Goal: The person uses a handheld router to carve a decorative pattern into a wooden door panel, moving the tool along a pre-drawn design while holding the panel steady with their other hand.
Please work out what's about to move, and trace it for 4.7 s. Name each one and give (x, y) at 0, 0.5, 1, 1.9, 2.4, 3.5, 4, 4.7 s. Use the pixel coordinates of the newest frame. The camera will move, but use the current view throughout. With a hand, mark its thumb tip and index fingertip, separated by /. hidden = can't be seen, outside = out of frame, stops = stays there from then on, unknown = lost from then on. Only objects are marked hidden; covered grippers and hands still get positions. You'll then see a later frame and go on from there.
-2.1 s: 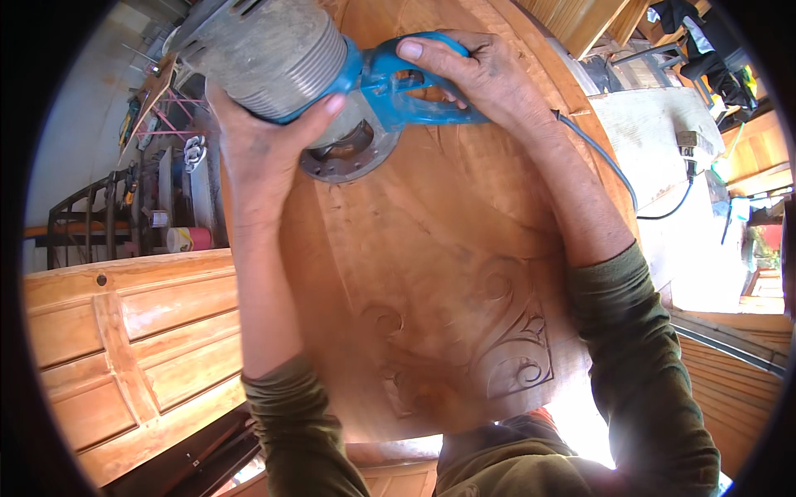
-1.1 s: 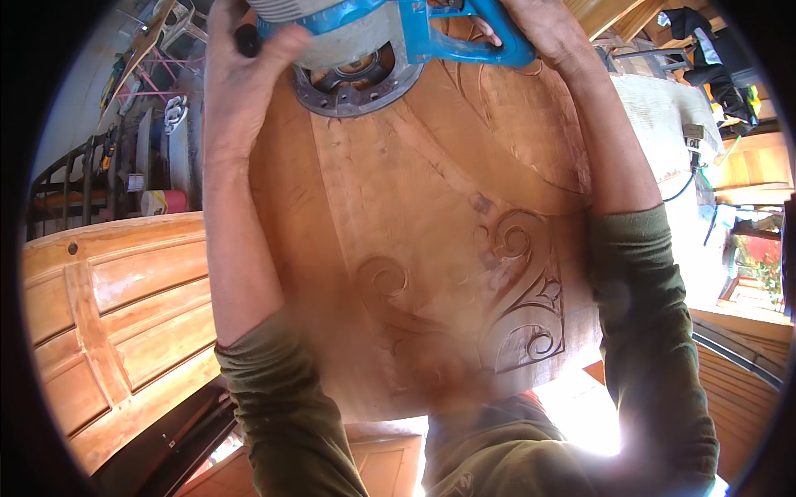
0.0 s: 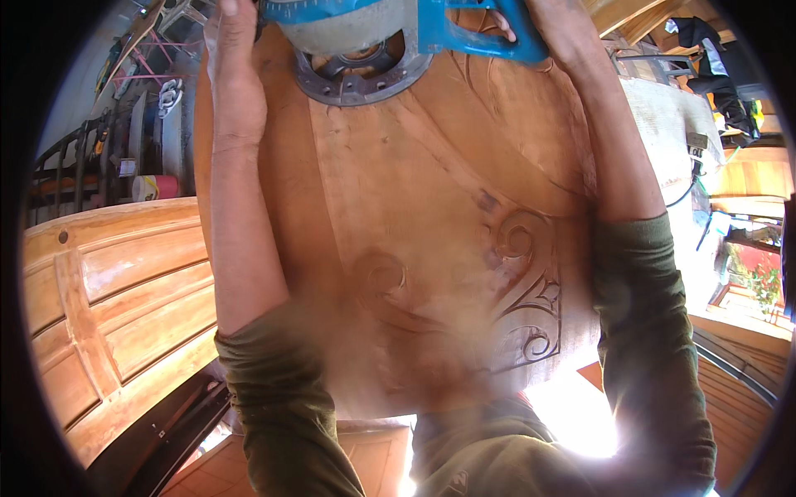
blue and grey handheld router: (356, 25) (354, 34) (349, 35) (353, 18) (354, 15) (368, 1) (364, 5) (357, 16)
left hand: (244, 4)/outside (220, 7)/outside (223, 8)/outside (286, 0)/(224, 3) outside (368, 15)/outside (163, 2)/outside outside

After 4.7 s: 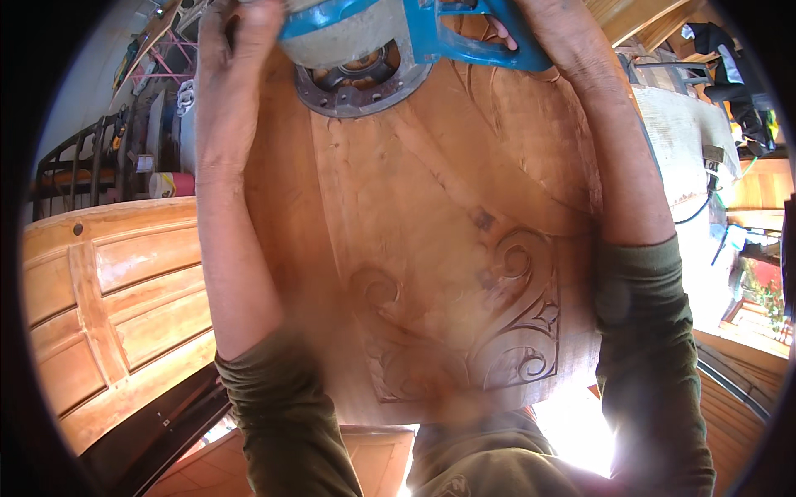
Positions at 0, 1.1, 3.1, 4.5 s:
left hand: (257, 2)/outside (227, 29)/(249, 9) (227, 45)/(255, 24) (179, 61)/(212, 41)
right hand: outside outside outside/(487, 11) outside/(486, 3)

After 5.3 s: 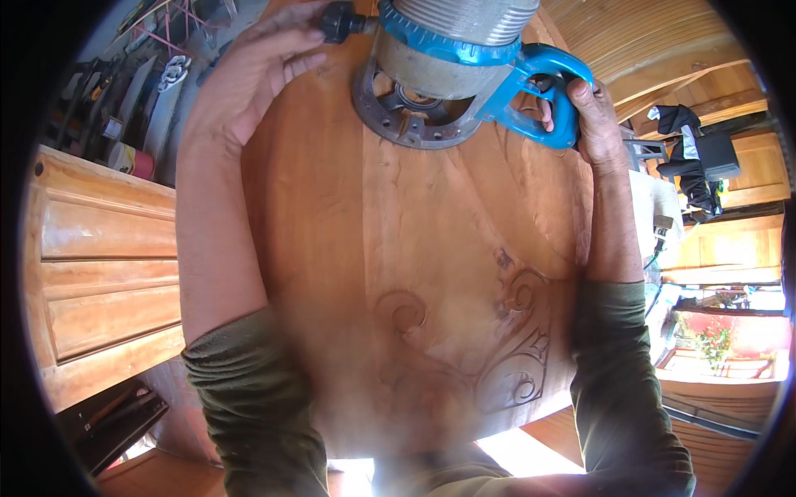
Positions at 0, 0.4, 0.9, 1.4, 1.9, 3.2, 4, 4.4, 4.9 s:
blue and grey handheld router: (442, 60) (443, 60) (426, 58) (425, 67) (422, 64) (428, 81) (433, 64) (427, 61) (429, 70)
left hand: (313, 24)/(327, 8) (337, 4)/(335, 21) outside/(326, 25) outside/(335, 24) outside outside/(359, 0) outside (357, 3)/(355, 29) (336, 4)/(349, 12)
right hand: (573, 81)/(540, 86) (573, 80)/(541, 87) (571, 74)/(530, 78) (580, 48)/(532, 55) (565, 45)/(529, 82) (578, 35)/(533, 59) (582, 55)/(542, 89) (559, 55)/(550, 121) (564, 52)/(544, 96)

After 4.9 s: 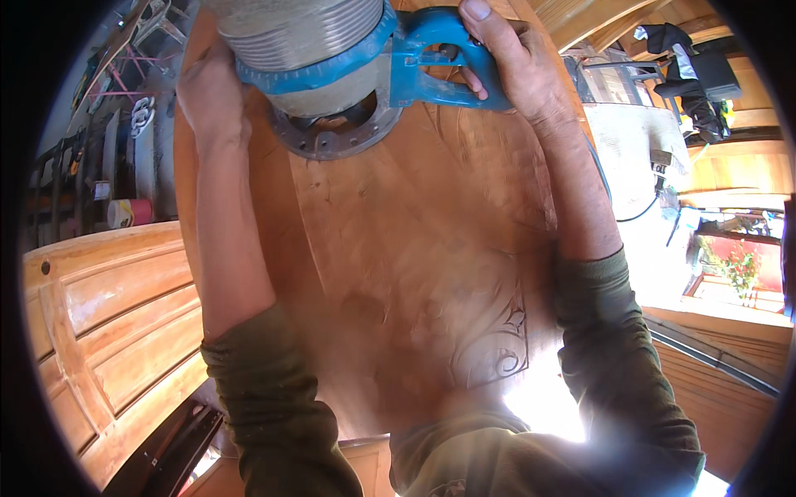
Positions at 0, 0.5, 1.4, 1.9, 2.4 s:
blue and grey handheld router: (326, 75) (325, 71) (313, 81) (324, 71) (331, 51)
left hand: (224, 43)/(241, 42) (230, 38)/(249, 55) (186, 42)/(205, 33) (204, 38)/(233, 53) (225, 18)/(245, 26)
right hand: (460, 1)/(460, 57) (460, 3)/(454, 55) (460, 27)/(433, 37) (450, 65)/(434, 37) (464, 47)/(440, 24)

